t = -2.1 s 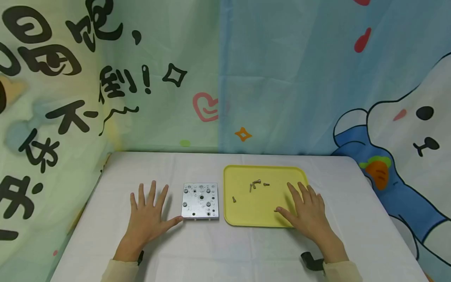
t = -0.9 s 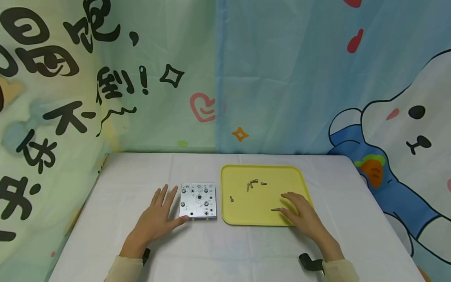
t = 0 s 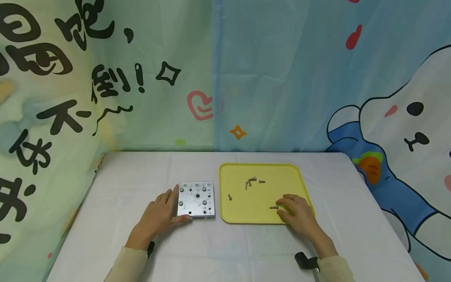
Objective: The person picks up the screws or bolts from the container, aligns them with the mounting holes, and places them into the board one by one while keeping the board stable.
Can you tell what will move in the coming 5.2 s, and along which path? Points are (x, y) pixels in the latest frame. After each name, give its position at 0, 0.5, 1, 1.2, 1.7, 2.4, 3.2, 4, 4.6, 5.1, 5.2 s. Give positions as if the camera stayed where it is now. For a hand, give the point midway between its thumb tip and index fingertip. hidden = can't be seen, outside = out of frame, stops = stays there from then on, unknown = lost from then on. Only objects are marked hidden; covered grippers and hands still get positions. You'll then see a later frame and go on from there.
long silver bolt: (273, 208) (273, 208) (273, 208) (274, 208) (275, 206) (259, 196) (227, 194) (207, 210) stops
right hand: (288, 203) (289, 204) (289, 204) (289, 204) (290, 201) (275, 192) (245, 191) (228, 204) stops

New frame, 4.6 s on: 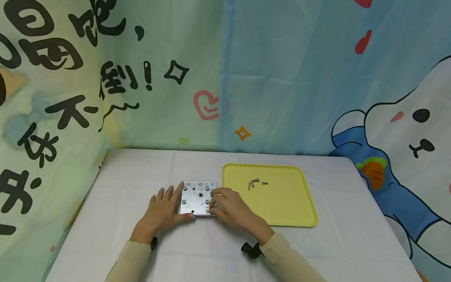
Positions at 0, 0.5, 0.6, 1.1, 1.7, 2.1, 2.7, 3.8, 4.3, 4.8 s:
thick silver bolt: (256, 180) (256, 180) (256, 180) (256, 180) (256, 180) (256, 180) (255, 180) (255, 180) (248, 181) (234, 181)
right hand: (227, 206) (227, 204) (228, 203) (246, 193) (266, 179) (269, 176) (270, 177) (269, 178) (262, 178) (250, 179)

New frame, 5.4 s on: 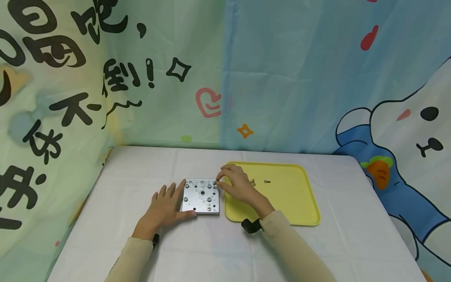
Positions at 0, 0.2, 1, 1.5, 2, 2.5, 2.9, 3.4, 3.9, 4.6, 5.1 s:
thick silver bolt: (216, 183) (210, 185) (203, 191) stops
small silver screw: (254, 183) (254, 183) (254, 183) (254, 183) (254, 183) (254, 183) (254, 183) (254, 182) (254, 181) (241, 181) (225, 187)
right hand: (233, 180) (227, 182) (220, 188) (229, 185) (256, 180) (269, 181) (267, 182) (268, 182) (271, 181) (257, 181) (244, 186)

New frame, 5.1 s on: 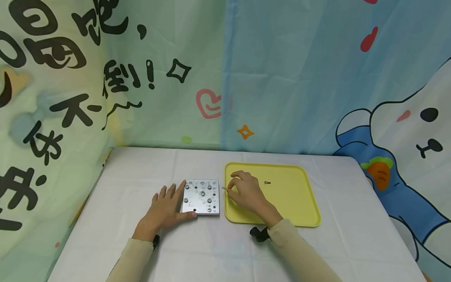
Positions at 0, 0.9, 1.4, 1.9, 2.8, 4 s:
small silver screw: (225, 188) (216, 193) stops
right hand: (244, 187) (235, 191) (234, 190) (231, 190) (247, 182) (264, 180)

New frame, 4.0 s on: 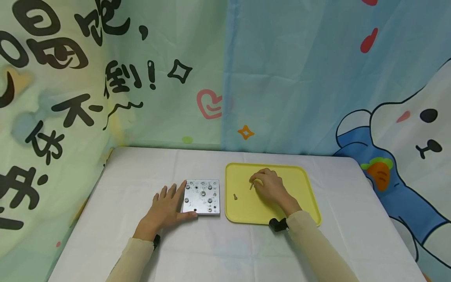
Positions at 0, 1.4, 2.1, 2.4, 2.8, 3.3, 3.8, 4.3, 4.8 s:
thin silver screw: (252, 186) (252, 184) (243, 185) (235, 189) (223, 198) (217, 205) stops
right hand: (265, 180) (268, 180) (259, 182) (252, 185) (242, 193) (236, 199) (233, 200) (231, 202) (236, 197)

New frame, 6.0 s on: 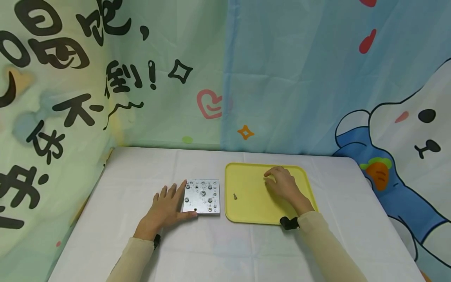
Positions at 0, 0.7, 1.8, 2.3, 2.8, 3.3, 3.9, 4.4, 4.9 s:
short silver bolt: (266, 183) (268, 182) (257, 180) (250, 181) (248, 182) (246, 182) (239, 182) (228, 179) (211, 182)
right hand: (277, 176) (277, 179) (269, 179) (263, 180) (261, 181) (259, 181) (253, 180) (242, 177) (227, 177)

